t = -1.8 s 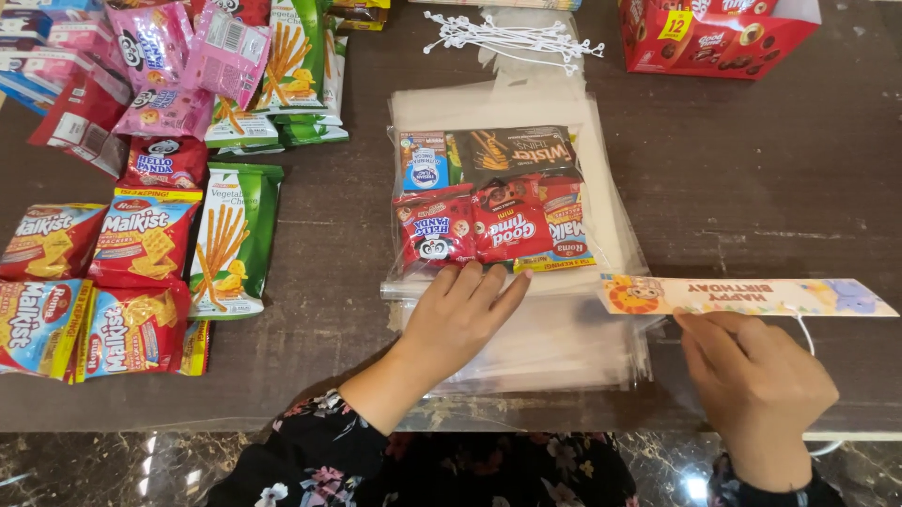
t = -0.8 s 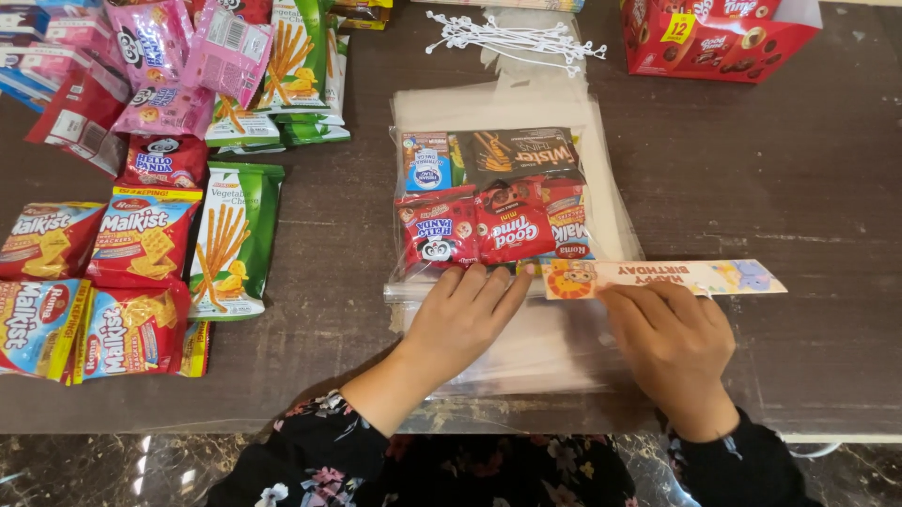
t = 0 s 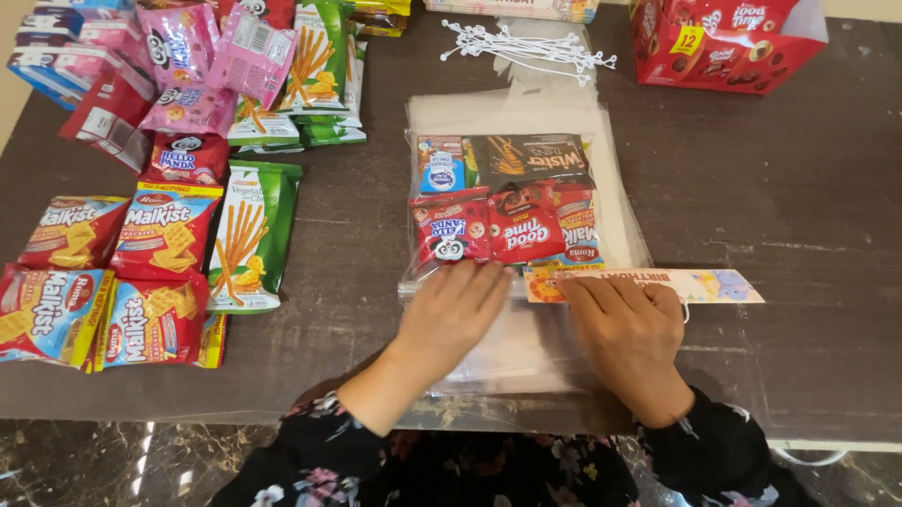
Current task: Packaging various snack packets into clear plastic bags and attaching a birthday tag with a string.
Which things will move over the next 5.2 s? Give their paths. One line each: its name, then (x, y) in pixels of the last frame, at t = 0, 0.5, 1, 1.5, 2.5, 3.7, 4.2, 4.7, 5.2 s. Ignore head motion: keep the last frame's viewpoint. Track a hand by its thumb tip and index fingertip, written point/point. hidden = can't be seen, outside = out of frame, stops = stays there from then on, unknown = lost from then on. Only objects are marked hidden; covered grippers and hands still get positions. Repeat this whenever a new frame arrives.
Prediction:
Happy Birthday tag with white string: (643, 286) (636, 284) (604, 284) (592, 284) (585, 292) (539, 295) (538, 295) (528, 296) (524, 298)
left hand: (497, 286)/(507, 274) (423, 292)/(436, 273) (420, 292)/(434, 274) (419, 296)/(435, 275) (394, 308)/(414, 283) (408, 317)/(397, 312) (413, 317)/(400, 296) (406, 315)/(409, 308) (401, 318)/(399, 311)
right hand: (581, 281)/(569, 292) (575, 281)/(561, 293) (535, 283)/(523, 293) (531, 288)/(518, 295) (515, 295)/(503, 284) (465, 297)/(454, 290) (463, 299)/(451, 290) (448, 298)/(437, 292) (442, 304)/(430, 299)

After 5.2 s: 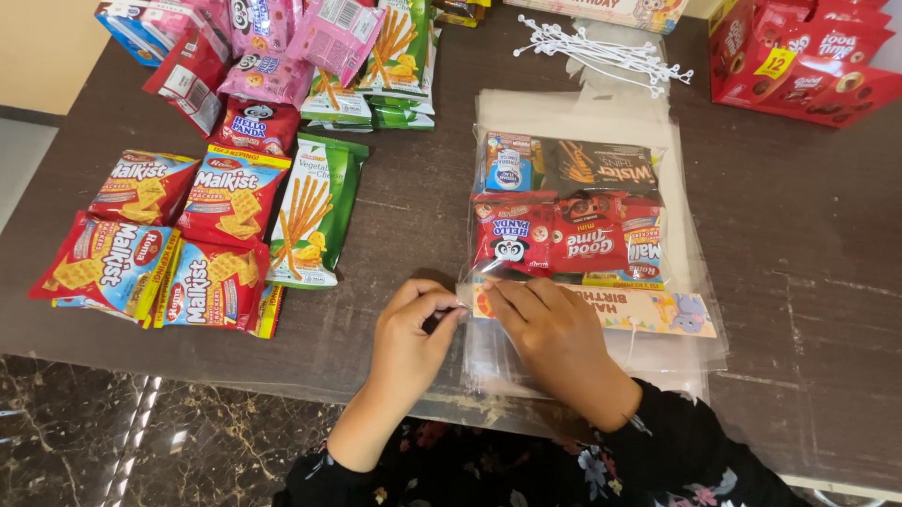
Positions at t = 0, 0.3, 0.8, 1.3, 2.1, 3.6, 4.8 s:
left hand: (459, 311)/(459, 304) (457, 312)/(459, 303) (466, 319)/(461, 303) (460, 316)/(464, 310) (465, 320)/(466, 313) (472, 323)/(460, 315) (545, 293)/(544, 297)
right hand: (505, 302)/(492, 296) (498, 303)/(484, 296) (487, 307)/(476, 295) (550, 357)/(549, 305) (671, 341)/(681, 304) (676, 329)/(682, 312) (635, 311)/(629, 299)

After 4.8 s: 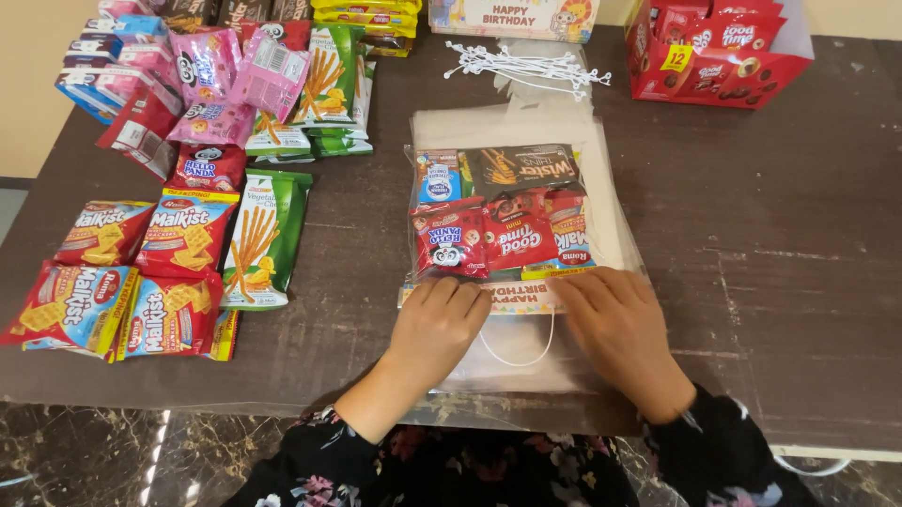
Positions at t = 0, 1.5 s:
Happy Birthday tag with white string: (516, 297) (425, 343)
clear plastic bag filled with snacks: (500, 220) (467, 274)
left hand: (480, 292)/(482, 296) (441, 342)/(445, 340)
right hand: (568, 300)/(558, 289) (504, 207)/(511, 196)

